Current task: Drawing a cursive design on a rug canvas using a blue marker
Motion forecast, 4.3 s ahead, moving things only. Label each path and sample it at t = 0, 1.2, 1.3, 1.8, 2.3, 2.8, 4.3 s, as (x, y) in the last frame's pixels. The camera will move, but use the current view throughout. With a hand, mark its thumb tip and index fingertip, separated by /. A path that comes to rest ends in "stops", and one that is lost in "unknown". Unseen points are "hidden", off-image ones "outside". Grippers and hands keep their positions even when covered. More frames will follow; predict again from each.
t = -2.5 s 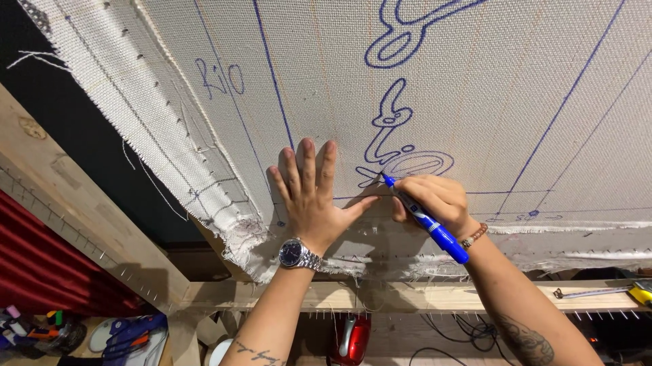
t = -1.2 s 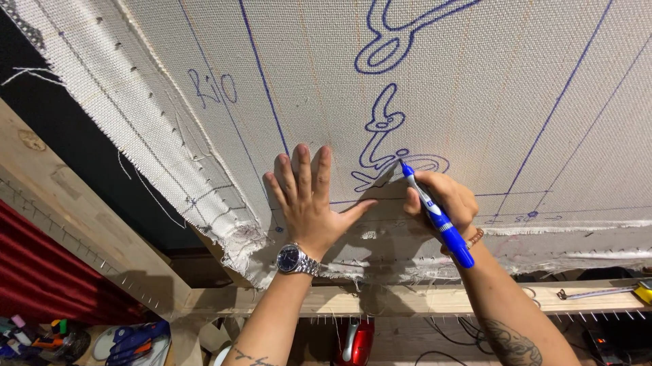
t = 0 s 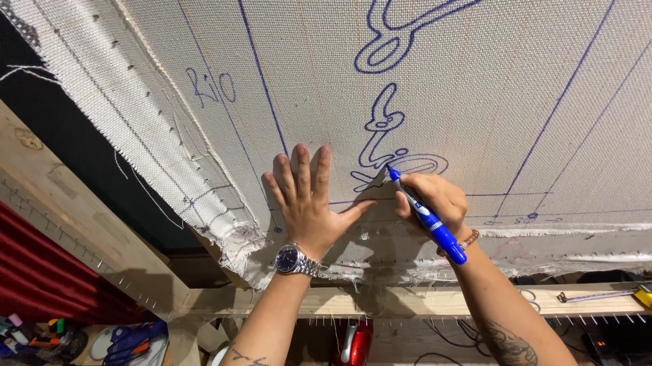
blue marker: (427, 216) (464, 235) (454, 228) (436, 211) (439, 212) (439, 208) (461, 210)
left hand: (372, 204)/(326, 147) (420, 189)/(417, 130) (420, 184)/(421, 122) (398, 186)/(420, 125) (397, 188)/(419, 126) (396, 186)/(418, 126) (406, 190)/(418, 125)
right hand: (397, 192)/(401, 180) (432, 204)/(436, 190) (424, 198)/(439, 183) (410, 185)/(418, 174) (414, 187)/(423, 174) (417, 182)/(425, 169) (441, 181)/(450, 171)

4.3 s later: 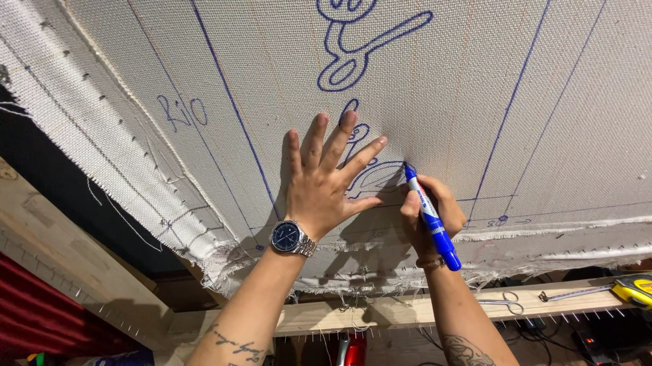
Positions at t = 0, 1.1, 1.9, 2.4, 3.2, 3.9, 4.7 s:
blue marker: (432, 217) (442, 224) (441, 232) (435, 236) (423, 239) (416, 237) (396, 240)
right hand: (412, 190)/(420, 180) (423, 196)/(431, 187) (419, 203)/(426, 197) (410, 210)/(417, 204) (400, 213)/(403, 206) (393, 212)/(395, 205) (370, 223)/(374, 210)

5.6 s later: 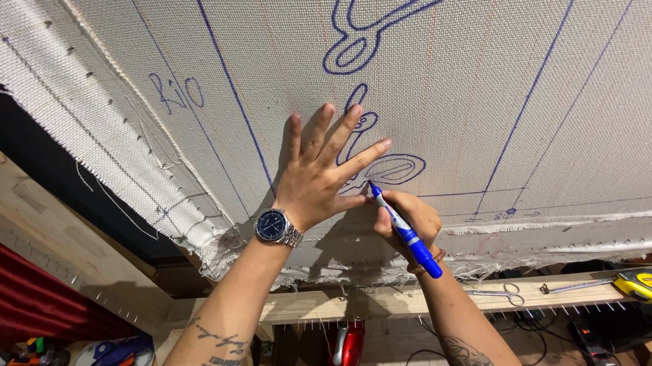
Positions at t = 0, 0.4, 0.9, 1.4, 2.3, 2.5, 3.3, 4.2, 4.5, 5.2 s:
blue marker: (404, 230) (411, 229) (415, 231) (422, 231) (446, 240) (451, 239) (404, 226) (408, 215) (411, 214) (418, 213)
left hand: (366, 195)/(391, 142) (370, 198)/(388, 143) (375, 200)/(390, 143) (378, 202)/(389, 143) (380, 200)/(390, 142) (381, 204)/(390, 143) (368, 194)/(391, 139) (364, 193)/(390, 139) (363, 194)/(389, 138) (369, 197)/(389, 140)
right hand: (380, 208)/(385, 197) (387, 207)/(391, 197) (392, 207)/(397, 197) (399, 206)/(403, 197) (422, 212)/(428, 204) (423, 214)/(432, 203) (377, 203)/(382, 191) (385, 190)/(391, 178) (388, 186)/(395, 175) (397, 184)/(407, 175)

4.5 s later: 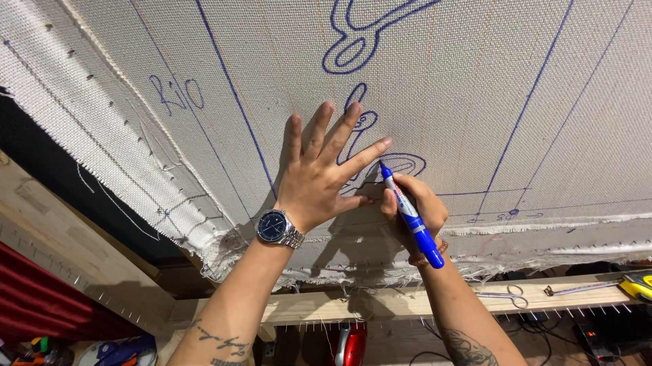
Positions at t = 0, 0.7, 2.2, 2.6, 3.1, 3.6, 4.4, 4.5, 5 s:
blue marker: (412, 216) (419, 215) (441, 219) (441, 223) (440, 227) (438, 228) (423, 227) (422, 226) (428, 226)
left hand: (364, 196)/(390, 139) (369, 199)/(389, 141) (377, 201)/(389, 140) stops
right hand: (388, 188)/(396, 176) (398, 186)/(408, 176) (420, 188)/(430, 181) (420, 191)/(428, 185) (413, 207)/(424, 190) (415, 200)/(417, 192) (400, 199)/(401, 190) (399, 199)/(399, 190) (404, 198)/(406, 190)

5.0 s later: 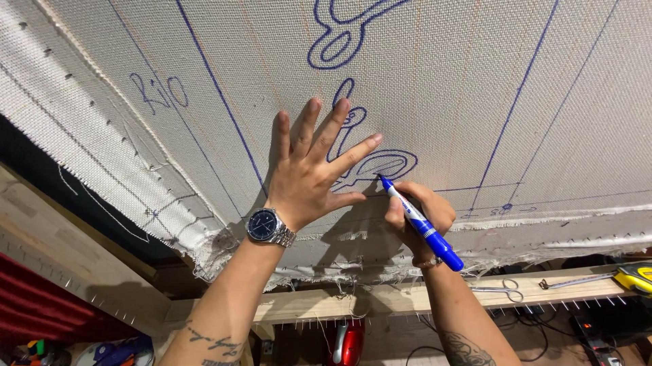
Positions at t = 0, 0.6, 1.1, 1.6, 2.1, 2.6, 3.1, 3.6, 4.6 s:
blue marker: (421, 223) (432, 223) (449, 229) (408, 233) (399, 231) (395, 227) (401, 227) (409, 225) (429, 218)
left hand: (370, 202)/(380, 138) (371, 204)/(379, 137) (372, 207)/(381, 138) (378, 205)/(381, 143) (358, 206)/(330, 151) stops
right hand: (396, 195)/(399, 187) (406, 198)/(408, 189) (422, 209)/(429, 188) (385, 206)/(391, 195) (375, 207)/(381, 194) (370, 203)/(374, 193) (376, 200)/(379, 192) (386, 197)/(392, 188) (409, 189)/(416, 179)

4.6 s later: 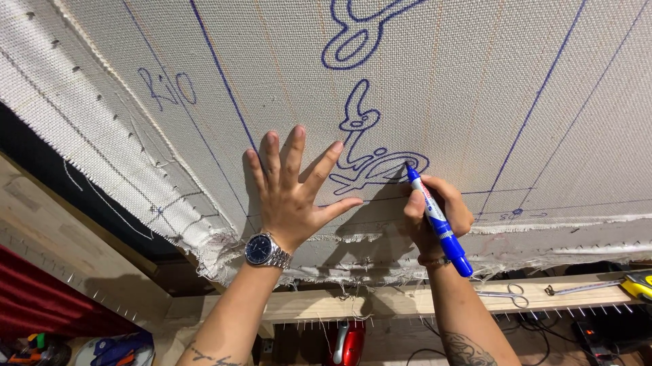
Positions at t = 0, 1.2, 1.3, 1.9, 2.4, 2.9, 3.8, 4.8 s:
blue marker: (439, 220) (446, 222) (446, 222) (443, 225) (434, 226) (427, 227) (446, 224) (443, 234)
right hand: (419, 190)/(426, 179) (426, 189)/(433, 178) (426, 190)/(431, 179) (423, 194)/(427, 184) (406, 205)/(415, 188) (402, 199)/(404, 191) (421, 195)/(428, 184) (414, 220)/(425, 192)

